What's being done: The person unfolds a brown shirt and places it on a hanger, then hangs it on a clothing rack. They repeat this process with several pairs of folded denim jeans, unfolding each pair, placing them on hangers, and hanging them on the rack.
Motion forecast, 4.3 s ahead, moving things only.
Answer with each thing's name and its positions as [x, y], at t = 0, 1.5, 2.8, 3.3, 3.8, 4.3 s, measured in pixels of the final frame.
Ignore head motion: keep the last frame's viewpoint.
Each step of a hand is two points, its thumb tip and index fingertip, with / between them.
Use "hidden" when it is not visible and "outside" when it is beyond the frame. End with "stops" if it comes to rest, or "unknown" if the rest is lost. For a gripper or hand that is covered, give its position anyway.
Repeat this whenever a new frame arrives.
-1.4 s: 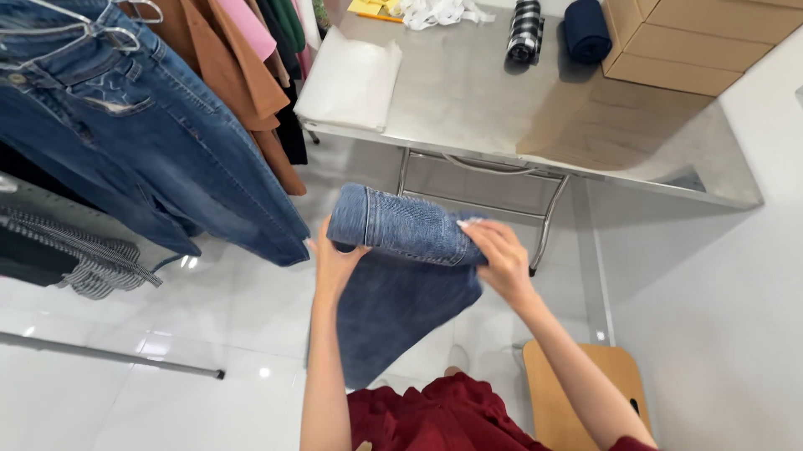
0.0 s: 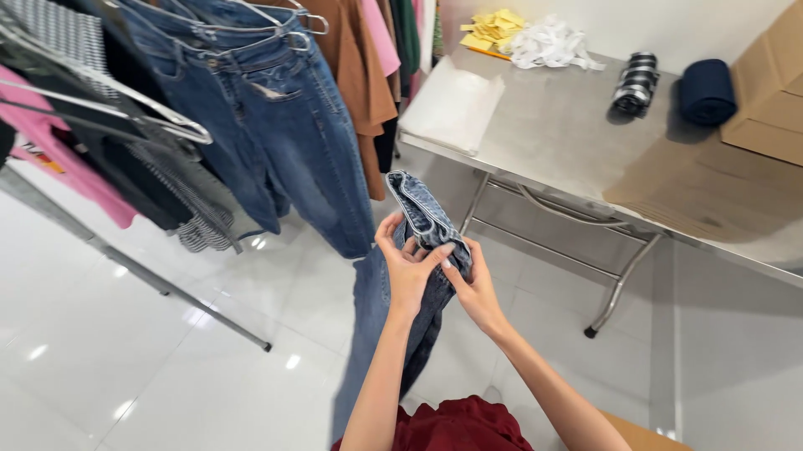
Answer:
blue jeans with embellished pocket: [408, 282] [280, 251] [177, 242] [284, 254] [381, 293] [410, 314]
white wire hanger: [107, 85] [107, 85] [112, 48] [282, 127] [330, 221] [376, 231]
left hand: [453, 248]/[396, 217] [146, 244]/[146, 236] [92, 214]/[97, 211] [156, 215]/[153, 209] [266, 244]/[239, 247] [294, 228]/[289, 238]
right hand: [447, 259]/[452, 240] [351, 157]/[357, 142] [227, 104]/[230, 135] [404, 161]/[396, 196] [465, 222]/[472, 266] [501, 261]/[498, 268]

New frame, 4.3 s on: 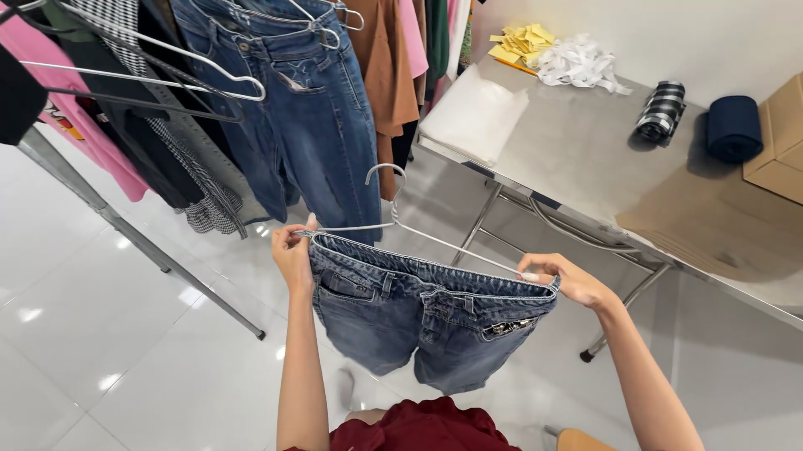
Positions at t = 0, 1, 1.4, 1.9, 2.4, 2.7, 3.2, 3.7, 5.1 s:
blue jeans with embellished pocket: [424, 319] [435, 291] [435, 289] [431, 306] [427, 310] [430, 304] [459, 305] [406, 263] [209, 88]
white wire hanger: [399, 232] [461, 224] [493, 223] [512, 238] [519, 239] [509, 234] [486, 239] [405, 171] outside
left hand: [315, 219]/[309, 229] [320, 204]/[342, 218] [361, 211]/[372, 229] [378, 253]/[395, 260] [389, 253]/[404, 261] [388, 225]/[399, 233] [345, 229]/[357, 217] [330, 174]/[339, 167] [208, 7]/[209, 1]
right hand: [523, 276]/[519, 283] [550, 278]/[529, 265] [533, 230]/[532, 235] [550, 235]/[550, 236] [557, 238]/[557, 247] [545, 237]/[548, 248] [526, 244]/[528, 257] [442, 188]/[441, 195] [218, 1]/[210, 4]

